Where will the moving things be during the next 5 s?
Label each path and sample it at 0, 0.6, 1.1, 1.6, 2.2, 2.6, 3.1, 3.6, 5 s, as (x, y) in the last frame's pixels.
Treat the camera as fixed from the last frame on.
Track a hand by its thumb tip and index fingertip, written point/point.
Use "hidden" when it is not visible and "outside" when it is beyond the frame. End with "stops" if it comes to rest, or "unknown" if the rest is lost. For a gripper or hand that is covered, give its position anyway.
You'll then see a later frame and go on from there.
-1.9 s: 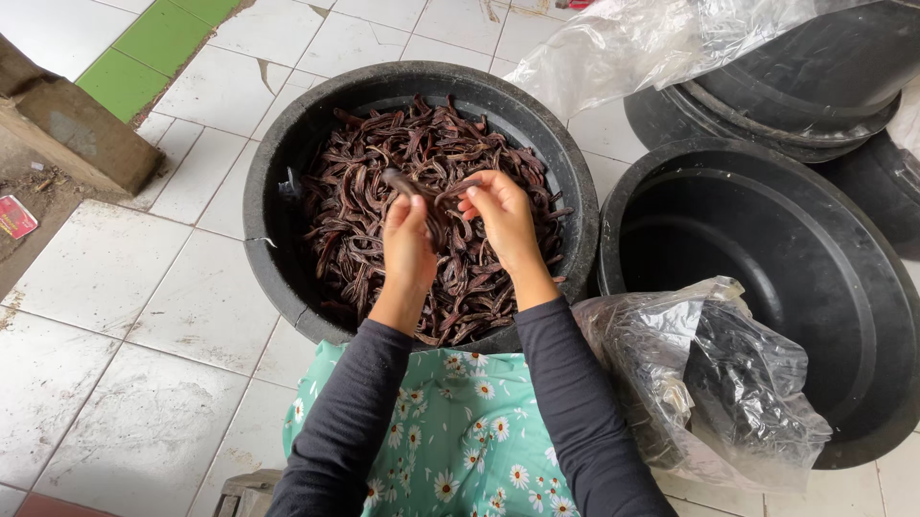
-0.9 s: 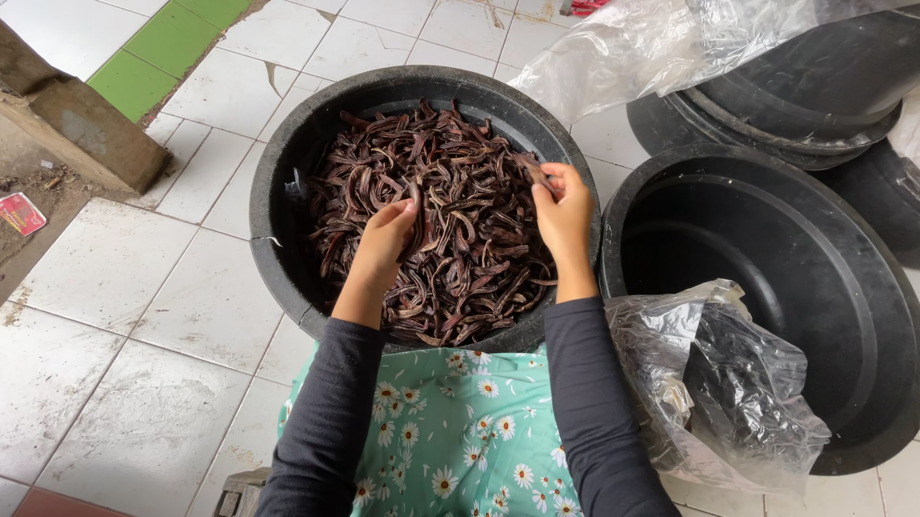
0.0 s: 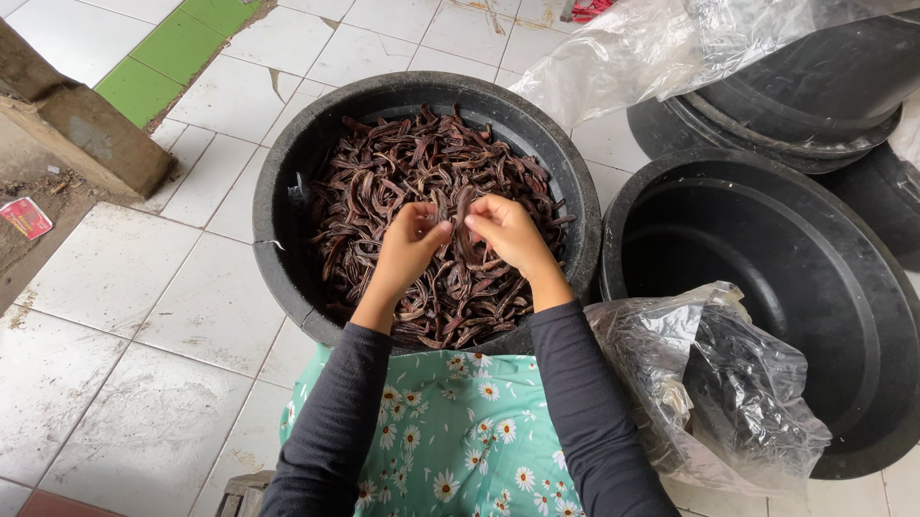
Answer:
clear plastic bag of dried strips: (701, 385) (701, 385) (663, 369) (666, 375) (665, 369) (678, 377) (678, 379) (690, 385) (690, 385)
large clump of dried brown strips: hidden hidden hidden hidden hidden hidden hidden (777, 368) (446, 241)
small clump of dried brown strips: (463, 225) (371, 193) hidden hidden hidden hidden hidden hidden hidden
left hand: (447, 225)/(437, 210) (371, 208)/(357, 174) (414, 209)/(405, 191) (423, 216)/(414, 199) (423, 217)/(413, 201) (422, 218)/(413, 202) (423, 219)/(414, 203) (430, 219)/(423, 203) (448, 234)/(455, 226)
right hand: (467, 220)/(464, 218) (580, 233)/(581, 212) (664, 363)/(662, 349) (630, 381)/(659, 339) (625, 368)/(643, 327) (633, 392)/(657, 346) (640, 397)/(659, 353) (767, 398)/(803, 364) (479, 227)/(481, 209)

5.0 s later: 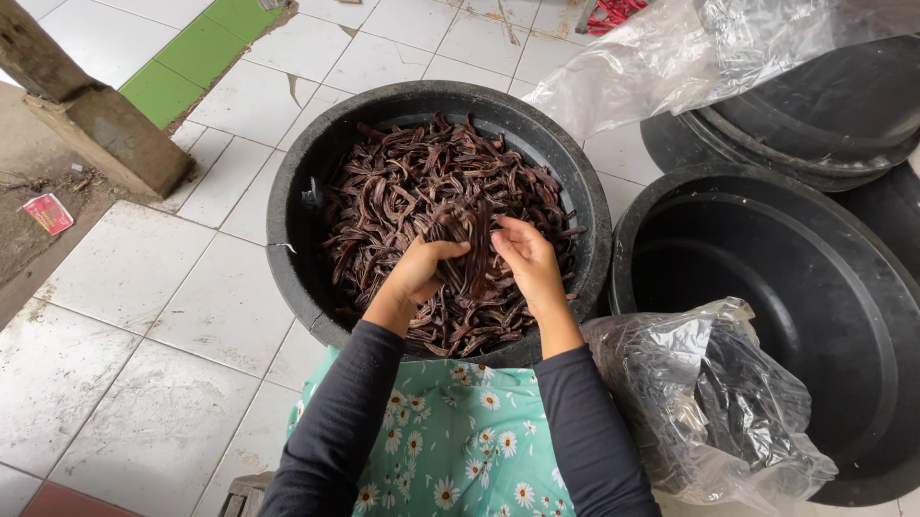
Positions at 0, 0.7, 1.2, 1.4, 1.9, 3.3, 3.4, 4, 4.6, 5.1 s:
large clump of dried brown strips: (460, 251) (433, 238) (399, 243) (401, 243) (421, 251) (366, 218) (412, 237) (391, 232) (441, 247) (370, 225)
left hand: (462, 245)/(469, 236) (435, 228)/(437, 216) (402, 225)/(407, 220) (405, 226)/(413, 222) (431, 243)/(430, 225) (377, 212)/(374, 197) (417, 235)/(418, 214) (407, 221)/(410, 213) (456, 257)/(452, 228) (370, 206)/(375, 199)
right hand: (493, 238)/(495, 221) (520, 221)/(519, 214) (519, 223)/(516, 219) (521, 221)/(516, 217) (484, 235)/(503, 204) (511, 227)/(526, 200) (495, 228)/(506, 202) (520, 218)/(523, 214) (462, 247)/(464, 245) (498, 229)/(511, 212)

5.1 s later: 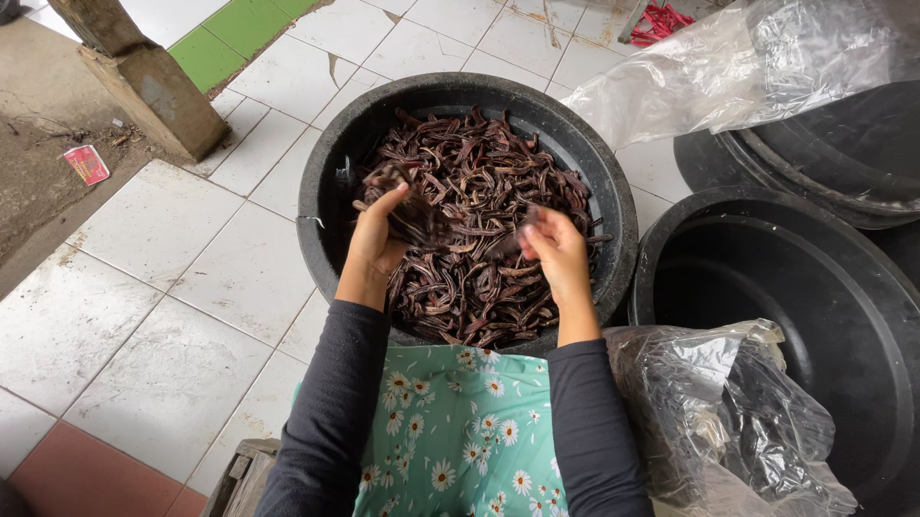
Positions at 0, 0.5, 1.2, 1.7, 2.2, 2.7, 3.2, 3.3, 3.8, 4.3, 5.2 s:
large clump of dried brown strips: (401, 208) (461, 229) (416, 220) (467, 258) (459, 252) (437, 224) (453, 242) (448, 237) (466, 244) (455, 233) (459, 255)
dried brown strip: hidden hidden (521, 226) (539, 216) (544, 214) hidden hidden hidden hidden hidden hidden
left hand: (404, 188)/(408, 183) (471, 246)/(470, 205) (426, 207)/(428, 199) (471, 273)/(499, 244) (466, 270)/(487, 229) (445, 239)/(451, 204) (464, 253)/(476, 213) (460, 242)/(466, 208) (462, 209)/(484, 217) (465, 203)/(464, 214) (472, 223)/(486, 231)
right hand: (527, 225)/(542, 210) (478, 247)/(484, 242) (552, 224)/(558, 213) (541, 219)/(551, 205) (540, 219)/(552, 205) (538, 228)/(537, 219) (526, 223)/(519, 220) (523, 224)/(516, 220) (485, 240)/(488, 228) (519, 229)/(519, 223) (519, 221)/(525, 216)

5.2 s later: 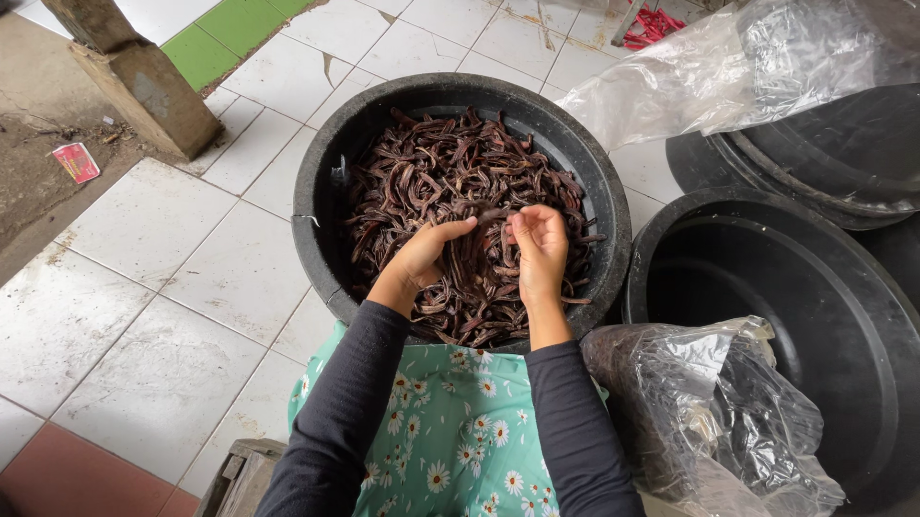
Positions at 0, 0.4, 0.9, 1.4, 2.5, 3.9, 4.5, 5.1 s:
large clump of dried brown strips: (457, 253) (459, 238) (450, 246) (456, 248) (464, 248) (421, 226) (449, 244) (396, 213)
left hand: (471, 221)/(484, 229) (461, 211)/(474, 217) (455, 215)/(475, 223) (467, 234)/(465, 228) (476, 242)/(481, 237) (414, 199)/(423, 201) (451, 206)/(467, 211) (386, 174)/(401, 179)
right hand: (517, 219)/(524, 214) (484, 237)/(492, 230) (499, 234)/(515, 203) (487, 247)/(506, 206) (484, 246)/(488, 237) (514, 234)/(554, 194) (515, 224)/(541, 190) (547, 215)/(552, 205)

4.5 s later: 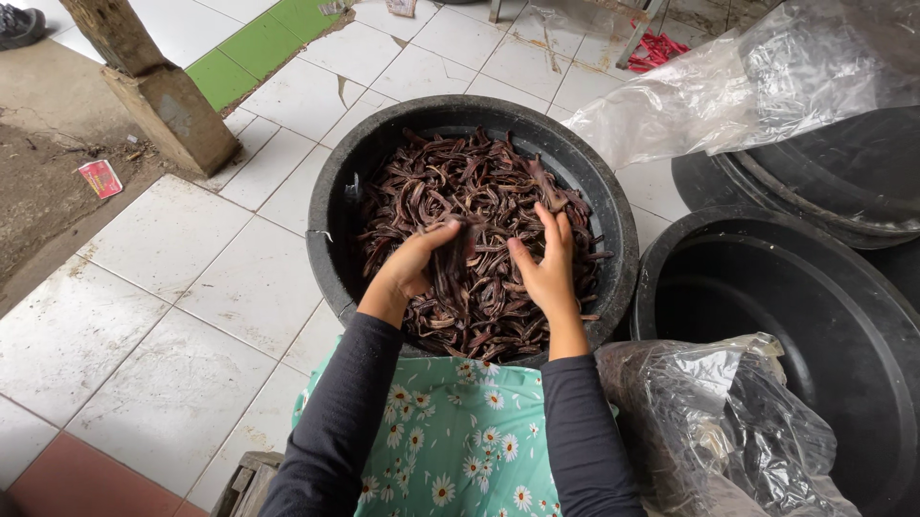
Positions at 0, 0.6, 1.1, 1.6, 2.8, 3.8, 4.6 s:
large clump of dried brown strips: (450, 258) (399, 229) (483, 264) (495, 262) (495, 256) (482, 262) (403, 229)
left hand: (452, 222)/(467, 227) (390, 192)/(404, 196) (498, 248)/(503, 251) (502, 263)/(501, 240) (501, 247)/(496, 238) (496, 256)/(496, 242) (402, 196)/(408, 202)
right hand: (515, 239)/(540, 206) (545, 231)/(550, 220) (493, 249)/(497, 233) (510, 247)/(509, 235) (512, 245)/(510, 230) (504, 248)/(507, 222) (533, 244)/(525, 240)

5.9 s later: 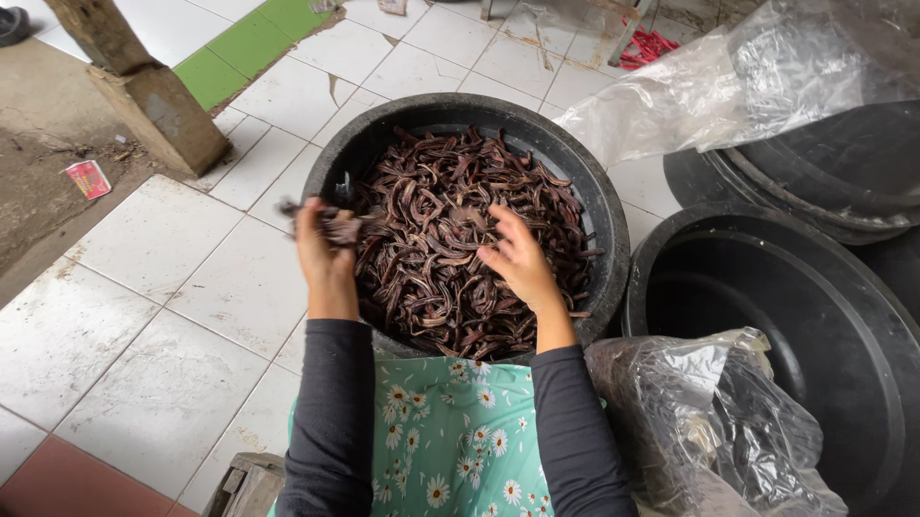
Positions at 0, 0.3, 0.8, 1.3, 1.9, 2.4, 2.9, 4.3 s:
large clump of dried brown strips: (333, 225) (459, 253) (422, 236) (474, 255) (490, 249) (434, 225) (445, 239) (470, 230)
left hand: (316, 199)/(319, 205) (471, 235)/(471, 229) (417, 215)/(412, 210) (465, 228)/(481, 234) (463, 224)/(466, 226) (429, 208)/(435, 211) (448, 226)/(446, 228) (483, 254)/(457, 216)
right hand: (482, 252)/(491, 222) (486, 247)/(487, 228) (518, 232)/(536, 200) (498, 241)/(497, 230) (493, 245)/(496, 232) (524, 232)/(525, 235) (487, 260)/(510, 214) (494, 263)/(497, 251)

